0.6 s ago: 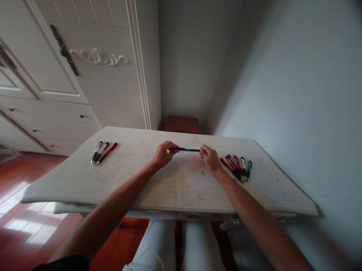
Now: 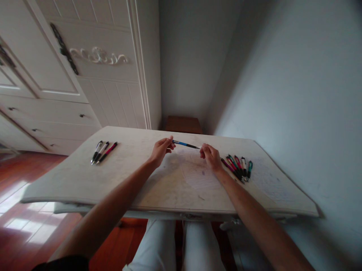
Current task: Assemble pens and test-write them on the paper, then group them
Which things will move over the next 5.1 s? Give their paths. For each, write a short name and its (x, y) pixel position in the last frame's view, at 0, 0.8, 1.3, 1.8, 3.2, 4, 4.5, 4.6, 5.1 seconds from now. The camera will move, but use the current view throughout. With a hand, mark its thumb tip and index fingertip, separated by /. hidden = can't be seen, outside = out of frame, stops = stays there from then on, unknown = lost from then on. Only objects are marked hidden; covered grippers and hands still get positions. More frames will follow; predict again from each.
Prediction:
blue click pen with black grip: (186, 145) (172, 156) (174, 160) (175, 159) (165, 152) stops
left hand: (173, 137)/(173, 145) (172, 137)/(172, 146) (176, 140)/(178, 150) (177, 141)/(179, 150) (162, 134)/(164, 140) (165, 137)/(166, 140) (164, 138)/(167, 139) stops
right hand: (204, 144)/(201, 153) (199, 148)/(199, 157) (196, 150)/(197, 159) (194, 151)/(197, 159) stops

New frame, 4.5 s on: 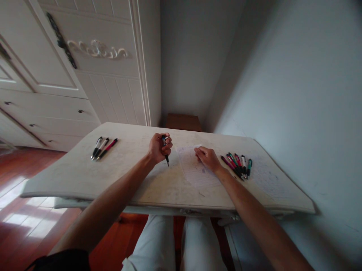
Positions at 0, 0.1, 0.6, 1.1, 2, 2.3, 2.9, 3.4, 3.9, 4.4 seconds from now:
blue click pen with black grip: (166, 151) (166, 151) (165, 151) (166, 150) (165, 150) (164, 150) (164, 148) (169, 146) (171, 145) (173, 148)
left hand: (165, 135)/(168, 136) (164, 134)/(167, 136) (163, 135)/(166, 136) (162, 135)/(165, 137) (160, 136)/(163, 136) (159, 135)/(161, 137) (158, 135)/(160, 137) (160, 132)/(167, 133) (163, 135)/(167, 134) (164, 136)/(167, 135)

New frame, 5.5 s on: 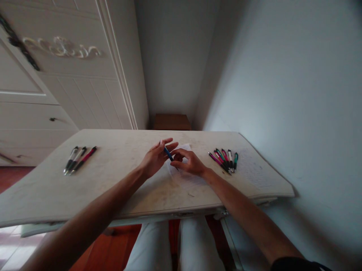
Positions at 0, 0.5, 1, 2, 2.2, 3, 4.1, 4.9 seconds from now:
blue click pen with black grip: (169, 154) (177, 150) (184, 144) (248, 159) (252, 154) (190, 151) stops
left hand: (164, 141)/(171, 141) (167, 143)/(174, 141) (170, 153)/(171, 152) (170, 158)/(174, 157) (170, 159)/(174, 157) (170, 158)/(174, 156) (172, 162)/(171, 149) (172, 165)/(171, 149)
right hand: (171, 165)/(170, 156) (175, 159)/(181, 132) (183, 148)/(191, 130) (245, 158)/(249, 152) (252, 159)/(256, 150) (196, 132)/(179, 142) (175, 162)/(177, 164) (177, 160)/(179, 163)

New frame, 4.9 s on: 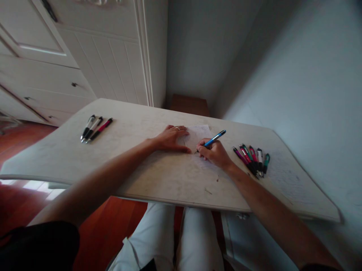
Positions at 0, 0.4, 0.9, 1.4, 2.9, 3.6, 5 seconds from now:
left hand: (189, 152)/(189, 135) (189, 152)/(189, 135) (189, 152)/(189, 135) (189, 152)/(189, 135) (188, 144)/(189, 136) (187, 143)/(190, 136) (187, 146)/(190, 135)
right hand: (197, 149)/(198, 152) (195, 151)/(196, 154) (196, 151)/(196, 154) (197, 148)/(198, 150) (195, 146)/(196, 149) (195, 147)/(194, 147) (198, 141)/(197, 141)

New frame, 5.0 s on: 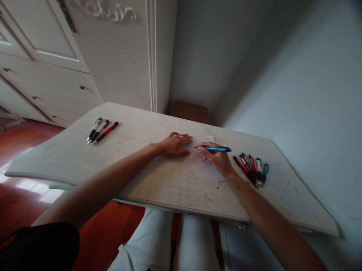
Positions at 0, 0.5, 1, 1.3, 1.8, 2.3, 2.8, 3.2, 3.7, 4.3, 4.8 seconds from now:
blue click pen with black grip: (213, 149) (208, 151) (212, 148) (209, 149) (210, 148) (209, 149) (209, 148) (209, 147) (208, 148) (208, 144) (211, 142)
left hand: (189, 152)/(192, 142) (190, 161)/(194, 141) stops

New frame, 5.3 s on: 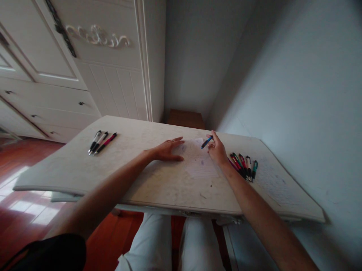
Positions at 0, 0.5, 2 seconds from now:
blue click pen with black grip: (207, 142) (204, 141) (267, 177)
left hand: (182, 160)/(185, 142) (182, 156)/(184, 143) (156, 177)/(158, 173)
right hand: (207, 143)/(209, 130) (203, 144)/(199, 137) (266, 174)/(263, 170)

